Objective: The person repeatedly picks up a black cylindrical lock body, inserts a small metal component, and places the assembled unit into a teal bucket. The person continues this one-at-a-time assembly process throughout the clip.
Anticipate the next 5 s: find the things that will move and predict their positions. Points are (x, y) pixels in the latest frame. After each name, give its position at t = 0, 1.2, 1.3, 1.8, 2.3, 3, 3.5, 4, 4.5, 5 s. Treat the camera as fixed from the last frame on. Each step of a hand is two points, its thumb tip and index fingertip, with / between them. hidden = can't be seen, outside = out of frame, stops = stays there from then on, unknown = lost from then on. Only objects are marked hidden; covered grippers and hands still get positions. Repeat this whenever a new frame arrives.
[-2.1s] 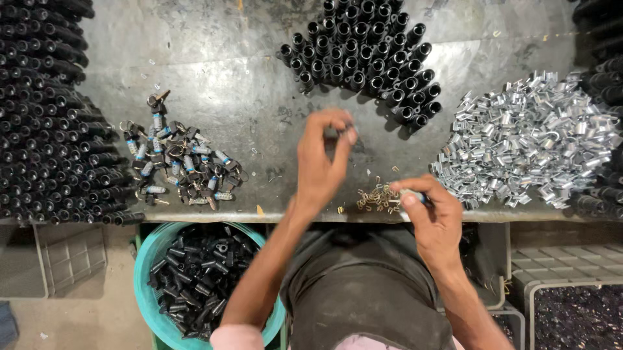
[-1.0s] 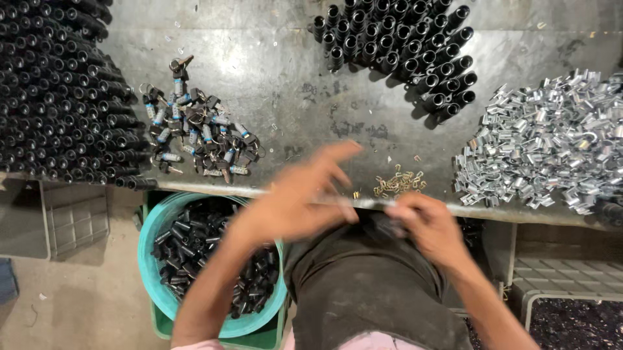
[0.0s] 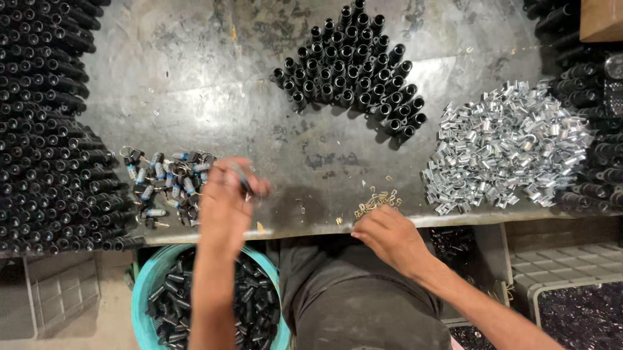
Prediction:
grey and blue lock core with keys: (243, 183) (380, 190) (371, 194) (361, 194) (351, 219) (330, 227) hidden hidden hidden hidden
black cylindrical lock body: hidden (296, 107) (290, 104) (334, 192) (336, 216) (305, 226) (368, 262) hidden hidden hidden
left hand: (235, 170)/(243, 163) (306, 113)/(294, 100) (300, 98)/(290, 88) (343, 195)/(345, 184) (338, 220)/(348, 206) (307, 229)/(302, 200) (200, 158)/(172, 141) (253, 158)/(241, 146) (245, 142)/(225, 146) (237, 136)/(227, 132)
right hand: (356, 236)/(357, 227) (383, 193)/(366, 189) (374, 195)/(360, 193) (365, 202)/(356, 185) (344, 224)/(358, 217) (325, 236)/(327, 226) (365, 243)/(364, 256) (384, 215)/(379, 195) (343, 239)/(342, 209) (356, 227)/(362, 224)

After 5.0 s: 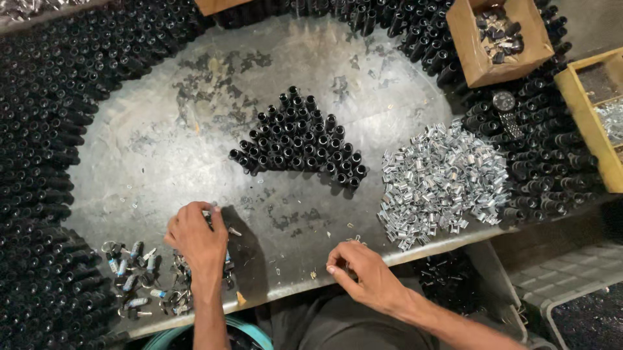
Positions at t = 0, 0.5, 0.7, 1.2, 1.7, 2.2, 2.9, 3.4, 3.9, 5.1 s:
grey and blue lock core with keys: (210, 218) (292, 267) (293, 271) (297, 268) (304, 265) (357, 237) (335, 240) (318, 249) (308, 257) hidden
black cylindrical lock body: hidden hidden hidden hidden hidden hidden (262, 166) (295, 261) (286, 266) (319, 294)
left hand: (215, 211)/(205, 209) (279, 264)/(289, 259) (283, 268)/(292, 263) (289, 270)/(294, 264) (297, 273)/(301, 269) (292, 208)/(281, 198) (265, 176)/(257, 173) (309, 257)/(307, 248) (301, 263)/(291, 251) (285, 303)/(274, 256)
right hand: (332, 270)/(336, 265) (310, 268)/(309, 265) (303, 277)/(307, 270) (305, 270)/(312, 264) (310, 269)/(302, 258) (359, 236)/(343, 236) (336, 241)/(325, 239) (324, 253)/(317, 242) (319, 262)/(312, 252) (325, 282)/(320, 288)

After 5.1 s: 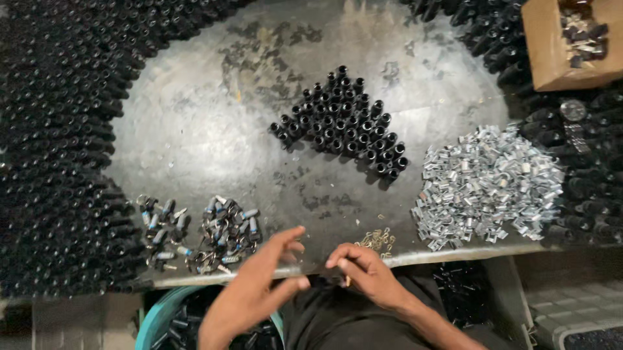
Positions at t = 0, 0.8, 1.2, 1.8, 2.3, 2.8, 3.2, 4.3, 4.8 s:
grey and blue lock core with keys: hidden hidden hidden (322, 235) (380, 209) (342, 227) (338, 251) hidden hidden
black cylindrical lock body: hidden hidden hidden hidden (306, 143) (329, 230) (328, 251) hidden hidden
grey and blue lock core with keys: hidden hidden hidden hidden hidden hidden hidden (244, 241) (269, 249)
left hand: (302, 279)/(295, 232) (231, 220)/(233, 206) (253, 212)/(255, 199) (312, 239)/(319, 227) (316, 153)/(307, 143) (335, 234)/(343, 217) (326, 254)/(335, 235) (248, 244)/(244, 235) (271, 255)/(269, 245)
right hand: (341, 264)/(335, 269) (354, 258)/(348, 240) (361, 245)/(357, 242) (332, 235)/(337, 228) (382, 211)/(368, 208) (348, 235)/(345, 220) (338, 254)/(342, 245) (366, 272)/(358, 250) (379, 266)/(366, 252)

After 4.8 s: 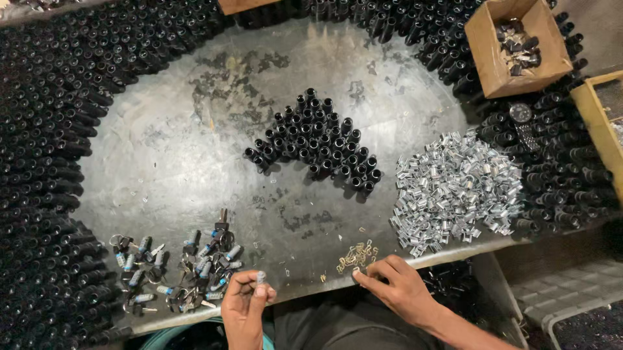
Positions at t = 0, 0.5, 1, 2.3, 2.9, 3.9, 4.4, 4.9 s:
grey and blue lock core with keys: (261, 280) (302, 280) (196, 289) (311, 261) (315, 262) (332, 260) (346, 247) (325, 254)
black cylindrical lock body: (261, 164) (261, 164) (261, 164) (261, 164) (261, 164) (261, 164) (251, 171) (285, 251)
left hand: (263, 286)/(260, 276) (306, 289)/(303, 278) (206, 291)/(201, 278) (304, 271)/(312, 259) (312, 270)/(315, 258) (323, 256)/(319, 255) (260, 171)/(252, 169) (308, 266)/(308, 250)
right hand: (372, 287)/(357, 274) (361, 278)/(359, 272) (321, 282)/(322, 279) (332, 260)/(329, 253) (326, 262)/(331, 253) (339, 258)/(324, 255) (343, 248)/(331, 249) (334, 258)/(326, 250)

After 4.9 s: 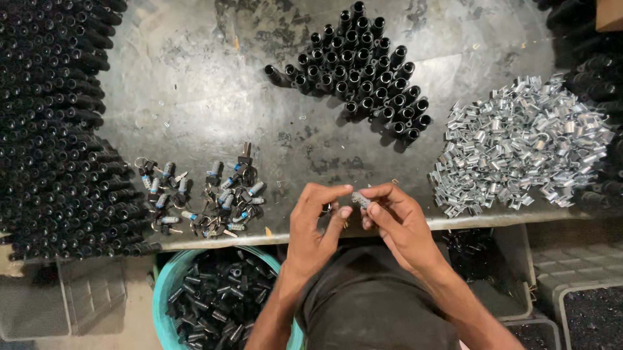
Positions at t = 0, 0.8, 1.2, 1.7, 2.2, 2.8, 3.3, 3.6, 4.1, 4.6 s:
grey and blue lock core with keys: (361, 201) (359, 215) (358, 226) hidden hidden hidden hidden hidden hidden hidden
black cylindrical lock body: (326, 207) (315, 214) (337, 222) (328, 250) hidden hidden hidden hidden hidden hidden
grey and blue lock core with keys: hidden hidden hidden hidden hidden (337, 225) (349, 221) (356, 219) (418, 200) (386, 192)
black cylindrical lock body: (350, 111) (350, 111) (350, 111) (350, 111) (350, 111) (350, 111) (350, 111) (350, 111) (350, 111) (363, 193)
left hand: (342, 211)/(344, 195) (335, 212)/(330, 203) (333, 218)/(344, 203) (329, 265)/(330, 216) (253, 194)/(245, 183) (329, 226)/(337, 221) (339, 228)/(348, 219) (345, 225)/(351, 214) (372, 162)/(363, 153) (369, 197)/(372, 181)
right hand: (371, 207)/(363, 196) (367, 214)/(350, 211) (347, 228)/(348, 216) (343, 232)/(340, 229) (445, 263)/(437, 269) (389, 240)/(388, 231) (365, 220)/(366, 212) (369, 221)/(373, 215) (424, 209)/(410, 200) (387, 201)/(384, 185)

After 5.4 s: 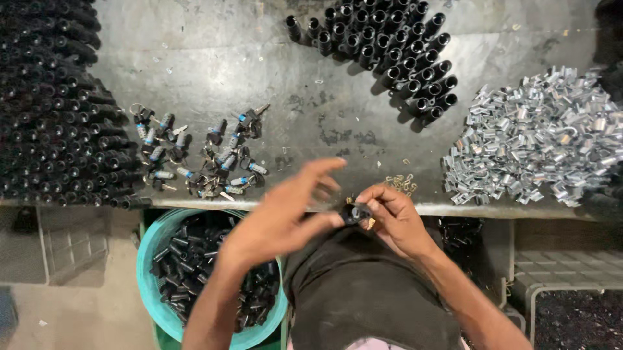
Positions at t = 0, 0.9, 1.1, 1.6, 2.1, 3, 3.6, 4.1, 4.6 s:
grey and blue lock core with keys: hidden (278, 158) (351, 197) (375, 203) (420, 191) (380, 196) hidden hidden hidden
black cylindrical lock body: (293, 27) (293, 27) (293, 27) (293, 27) (293, 27) (361, 193) (466, 246) hidden hidden
grey and blue lock core with keys: hidden hidden hidden hidden hidden hidden hidden (296, 171) (363, 192)
left hand: (335, 212)/(336, 163) (286, 161)/(280, 148) (341, 203)/(345, 194) (362, 210)/(369, 202) (310, 50)/(287, 7) (353, 195)/(367, 186) (241, 131)/(229, 114) (295, 177)/(298, 168) (350, 196)/(361, 196)
right hand: (372, 205)/(365, 202) (391, 220)/(394, 199) (395, 225)/(395, 215) (384, 208)/(390, 200) (418, 193)/(404, 181) (366, 194)/(371, 183) (482, 250)/(466, 246) (410, 225)/(404, 214) (387, 195)/(384, 186)

